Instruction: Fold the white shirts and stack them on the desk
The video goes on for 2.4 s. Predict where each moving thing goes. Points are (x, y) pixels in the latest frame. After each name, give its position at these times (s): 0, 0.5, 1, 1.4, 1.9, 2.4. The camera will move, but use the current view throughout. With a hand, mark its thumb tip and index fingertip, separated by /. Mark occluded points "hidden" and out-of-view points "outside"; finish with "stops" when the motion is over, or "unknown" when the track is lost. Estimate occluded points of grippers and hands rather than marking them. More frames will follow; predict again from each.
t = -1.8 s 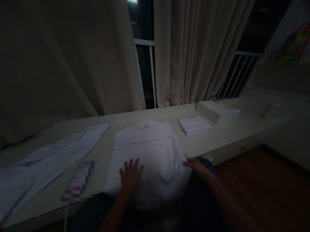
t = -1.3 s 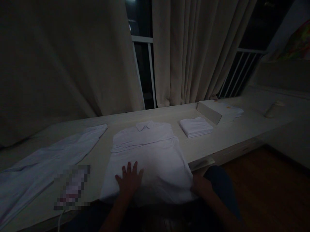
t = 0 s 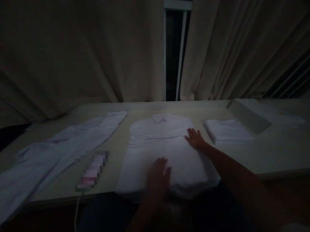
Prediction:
white collared shirt: (166, 155) (163, 156) (155, 155) (155, 153) (160, 155) (161, 159)
left hand: (169, 171)/(167, 163) (125, 160)/(125, 164) (122, 159)/(122, 166) (119, 159)/(120, 164) (121, 159)/(119, 163) (119, 174)/(119, 176)
right hand: (186, 137)/(188, 130) (137, 140)/(136, 133) (128, 130)/(130, 126) (126, 128)/(128, 123) (154, 157)/(155, 147) (153, 155)/(154, 146)

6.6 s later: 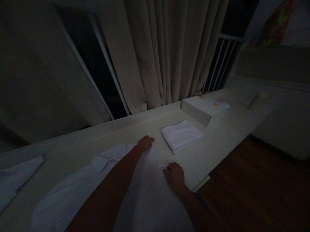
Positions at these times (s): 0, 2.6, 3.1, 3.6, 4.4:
white collared shirt: (128, 197) outside outside outside outside
right hand: (166, 168)/(168, 171) outside outside outside outside

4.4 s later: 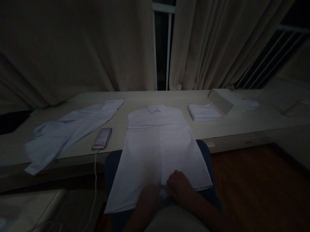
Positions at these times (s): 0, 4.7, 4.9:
white collared shirt: (159, 155) (152, 127) (154, 119)
right hand: (168, 188)/(169, 188) (175, 106)/(177, 105) (167, 120)/(166, 116)

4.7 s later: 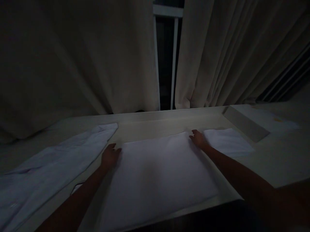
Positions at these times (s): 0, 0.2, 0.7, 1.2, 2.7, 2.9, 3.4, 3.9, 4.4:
white collared shirt: (157, 175) (159, 169) stops
right hand: (189, 138)/(190, 134) (180, 168)/(178, 157) (169, 195)/(167, 178) (164, 191)/(163, 175) unknown

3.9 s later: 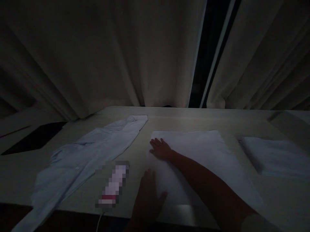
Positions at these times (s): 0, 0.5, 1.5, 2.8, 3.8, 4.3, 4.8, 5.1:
left hand: (163, 192)/(156, 173) (163, 192)/(155, 173) (197, 204)/(200, 184) (280, 231)/(272, 197) (264, 218)/(260, 197) (186, 191)/(181, 173) (167, 189)/(152, 172) (165, 189)/(150, 174)
right hand: (150, 151)/(150, 142) (149, 150)/(149, 139) (196, 151)/(195, 140) (234, 181)/(233, 165) (214, 158)/(213, 146) (211, 191)/(211, 173) (239, 192)/(243, 176) (238, 192)/(242, 176)

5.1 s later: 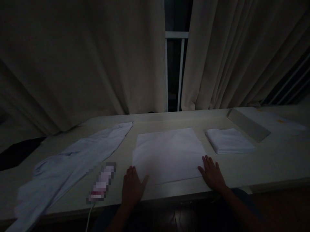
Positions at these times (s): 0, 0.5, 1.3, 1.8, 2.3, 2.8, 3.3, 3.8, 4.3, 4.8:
left hand: (147, 177)/(134, 168) (146, 179)/(137, 168) (173, 149)/(174, 142) (163, 137)/(163, 132) (146, 136)/(144, 130) (165, 175)/(160, 162) (148, 179)/(139, 167) (144, 187)/(133, 175) (144, 188)/(132, 175) (147, 186)/(140, 172)
right hand: (200, 168)/(203, 157) (200, 168)/(204, 158) (173, 146)/(173, 140) (172, 134)/(172, 131) (184, 132)/(185, 127) (180, 171)/(181, 158) (193, 165)/(193, 153) (132, 165)/(132, 155) (132, 144)/(133, 137) (195, 172)/(194, 159)

